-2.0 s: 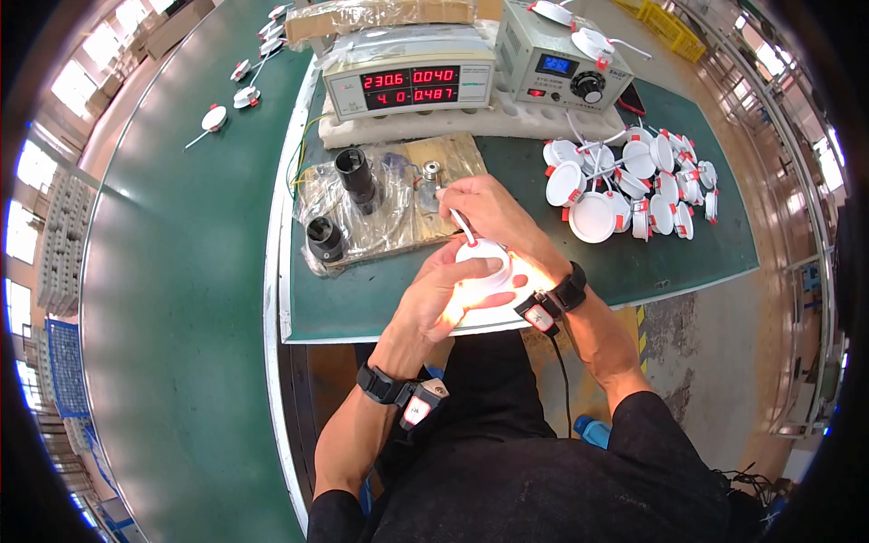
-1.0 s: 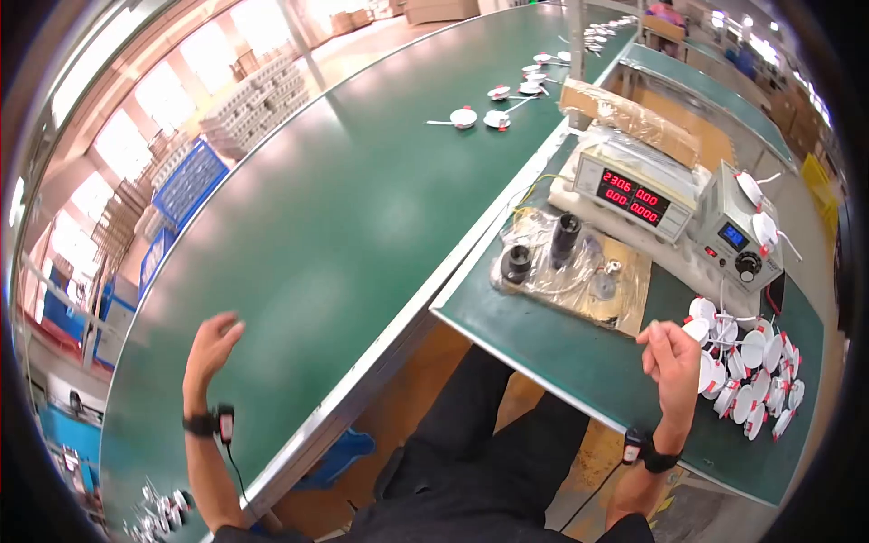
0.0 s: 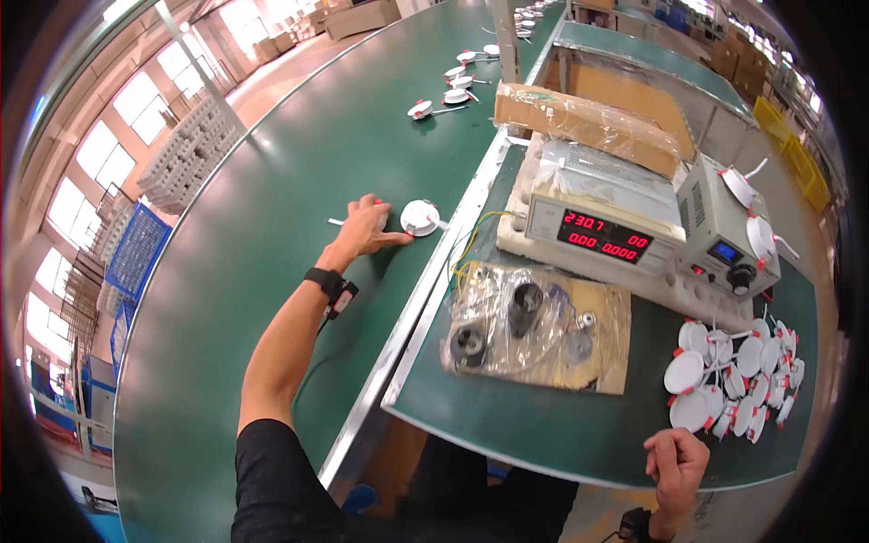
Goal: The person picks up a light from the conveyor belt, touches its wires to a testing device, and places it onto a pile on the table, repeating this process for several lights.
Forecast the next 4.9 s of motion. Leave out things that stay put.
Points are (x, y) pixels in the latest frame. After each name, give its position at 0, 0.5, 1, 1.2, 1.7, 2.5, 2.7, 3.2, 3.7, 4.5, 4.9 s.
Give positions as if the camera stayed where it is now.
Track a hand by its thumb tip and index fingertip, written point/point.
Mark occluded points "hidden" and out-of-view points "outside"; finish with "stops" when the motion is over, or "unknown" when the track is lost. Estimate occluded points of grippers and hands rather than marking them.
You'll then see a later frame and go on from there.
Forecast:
white round downlight with red clips: (372, 221) (362, 443) outside outside outside (516, 541) outside outside (532, 524) (574, 437) (573, 430)
white round downlight with red clips: (420, 217) (405, 298) stops
left hand: (405, 238)/(391, 212) (347, 484)/(375, 432) (479, 501)/(497, 481) (496, 511)/(514, 495) (486, 483)/(498, 480) (506, 481)/(518, 477) (507, 477)/(528, 478) (517, 477)/(534, 481) (530, 478)/(545, 447) (588, 444)/(590, 417) (587, 438)/(591, 413)
right hand: (664, 434)/(652, 449) (481, 527)/(484, 495) (544, 522)/(532, 498) (514, 531)/(505, 517) (505, 511)/(496, 503) (523, 507)/(506, 511) (534, 509)/(515, 520) (532, 508)/(515, 520) (574, 471)/(546, 481) (588, 364)/(581, 387) (588, 360)/(580, 380)

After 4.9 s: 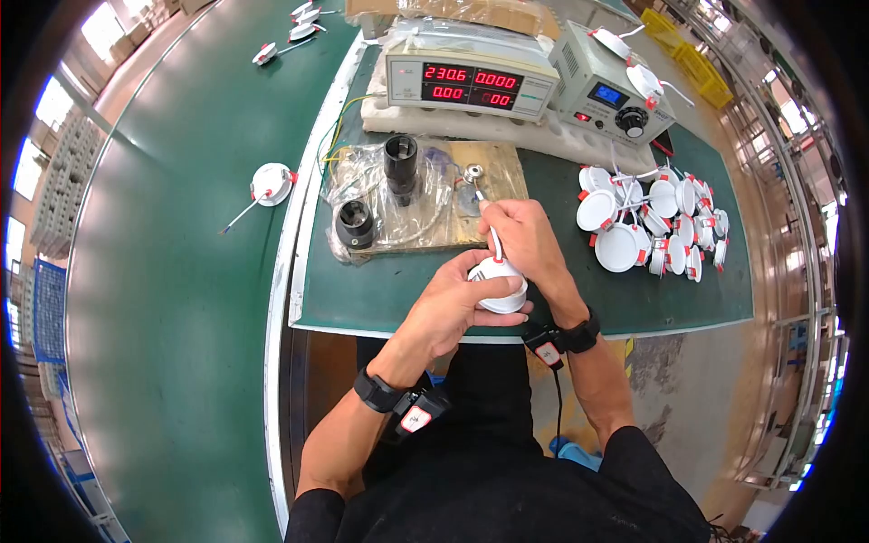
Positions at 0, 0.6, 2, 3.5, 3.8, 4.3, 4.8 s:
white round downlight with red clips: (497, 285) (496, 283) (497, 283) (495, 284) (496, 283) (234, 502) hidden
left hand: (515, 282)/(509, 262) (512, 282)/(515, 262) (512, 284)/(518, 263) (510, 287)/(519, 266) (509, 272)/(519, 265) (221, 503)/(221, 496) (210, 376)/(184, 353)
right hand: (487, 207)/(486, 233) (488, 208)/(488, 231) (488, 211)/(488, 233) (485, 211)/(485, 233) (485, 210)/(486, 231) (512, 197)/(511, 222) (533, 218)/(527, 246)

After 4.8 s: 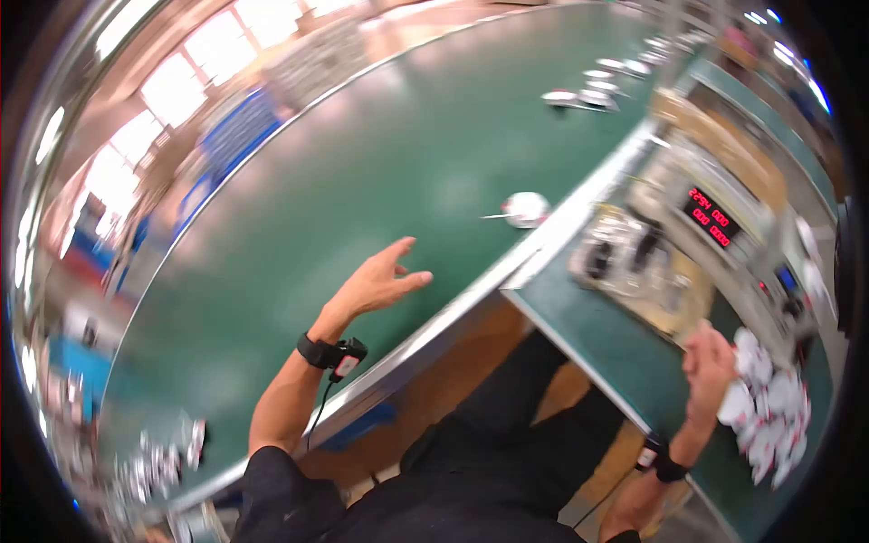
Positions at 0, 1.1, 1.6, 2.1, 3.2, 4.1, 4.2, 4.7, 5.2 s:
white round downlight with red clips: (525, 209) (590, 431) (609, 429) (611, 430) (641, 397) (650, 380) stops
left hand: (428, 268)/(409, 240) (611, 412)/(616, 408) (666, 341)/(663, 343) (656, 329)/(657, 349) (661, 391)/(669, 374) (676, 368)/(684, 360) stops
right hand: (706, 328)/(691, 346) (623, 391)/(627, 375) (645, 387)/(645, 381) (650, 384)/(647, 381) (684, 317)/(669, 332) (683, 303)/(671, 324) stops

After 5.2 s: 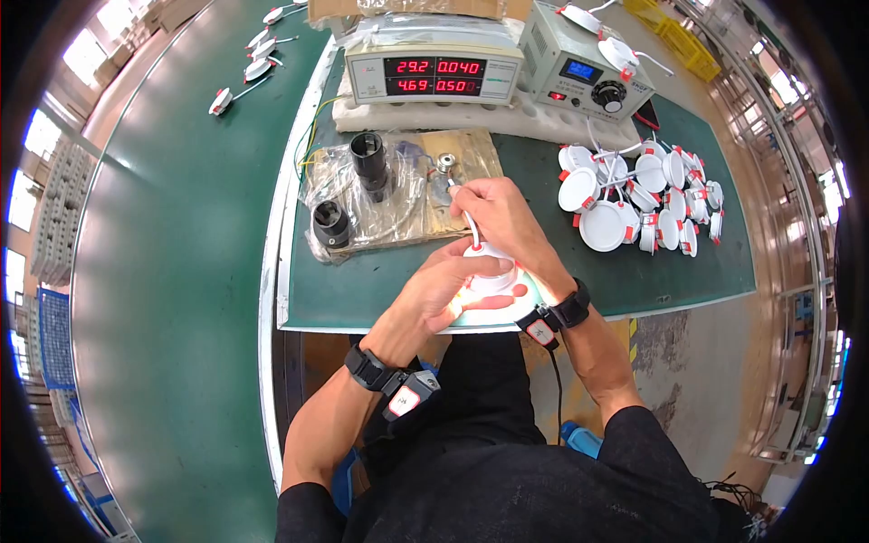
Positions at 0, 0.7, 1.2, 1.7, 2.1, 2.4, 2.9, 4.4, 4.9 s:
white round downlight with red clips: (489, 269) (488, 270) (487, 275) (254, 523) hidden hidden hidden hidden hidden
white round downlight with red clips: (221, 102) (221, 102) (221, 102) (221, 102) (221, 102) hidden hidden (522, 408) (480, 318)
left hand: (506, 263)/(509, 249) (504, 265)/(506, 248) (490, 254)/(500, 255) (201, 507)/(202, 509) (149, 247)/(135, 233) (222, 115)/(212, 97) (207, 188)/(216, 181) (469, 334)/(495, 298) (504, 320)/(502, 286)
right hand: (458, 194)/(461, 215) (456, 190)/(461, 216) (455, 194)/(459, 216) (498, 207)/(492, 238) (539, 214)/(527, 235) (586, 225)/(574, 239) (543, 267)/(535, 254) (504, 346)/(486, 360) (465, 219)/(460, 241)

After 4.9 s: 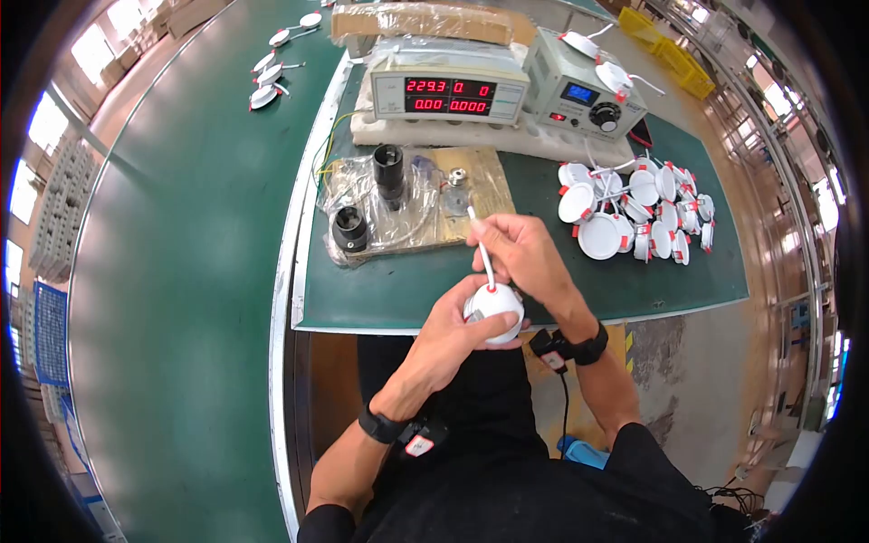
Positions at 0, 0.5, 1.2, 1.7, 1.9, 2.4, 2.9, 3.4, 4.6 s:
white round downlight with red clips: (493, 312) (495, 278) (496, 273) (494, 275) (493, 275) (494, 275) (493, 274) (496, 274) hidden
left hand: (513, 315)/(510, 287) (511, 277)/(512, 256) (511, 268)/(514, 249) (515, 271)/(513, 251) (515, 271)/(513, 252) (513, 269)/(514, 248) (510, 268)/(514, 248) (508, 259)/(516, 254) (225, 169)/(210, 159)
right hand: (478, 224)/(473, 246) (468, 202)/(471, 228) (470, 205)/(478, 226) (472, 205)/(478, 227) (472, 206)/(478, 226) (473, 210)/(481, 228) (473, 210)/(481, 227) (474, 209)/(479, 223) (591, 253)/(584, 273)

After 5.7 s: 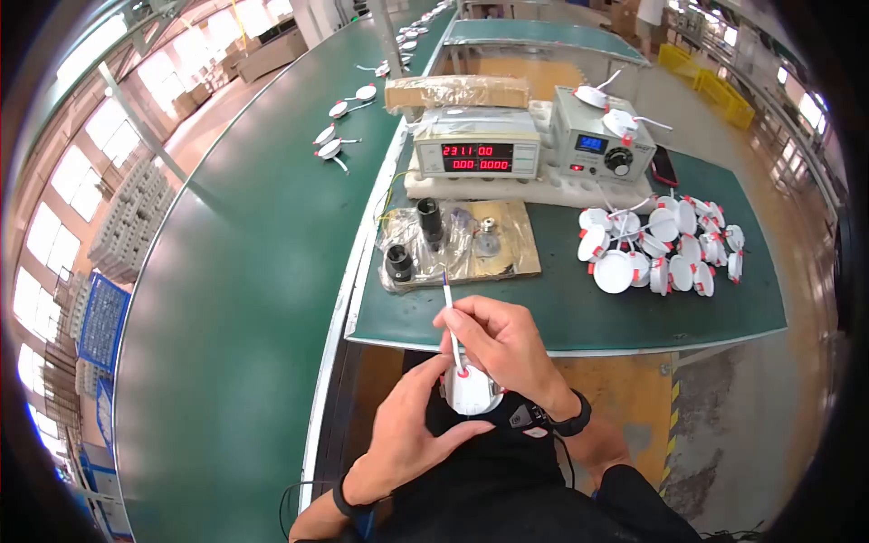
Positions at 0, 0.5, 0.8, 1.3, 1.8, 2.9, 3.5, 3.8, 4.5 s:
white round downlight with red clips: (471, 388) (484, 402) (479, 397) (487, 373) (498, 317) (508, 295) stops
left hand: (484, 424)/(451, 359) (426, 324)/(442, 343) (414, 327)/(441, 341) (452, 328)/(458, 315) (503, 322)/(503, 300) (508, 288)/(522, 275) (509, 283)/(524, 274) (514, 287)/(526, 277) (519, 289)/(529, 281)
right hand: (454, 315)/(441, 326) (455, 360)/(459, 367) (449, 362)/(455, 376) (468, 317)/(471, 339) (497, 247)/(494, 272) (494, 245)/(497, 263) stops

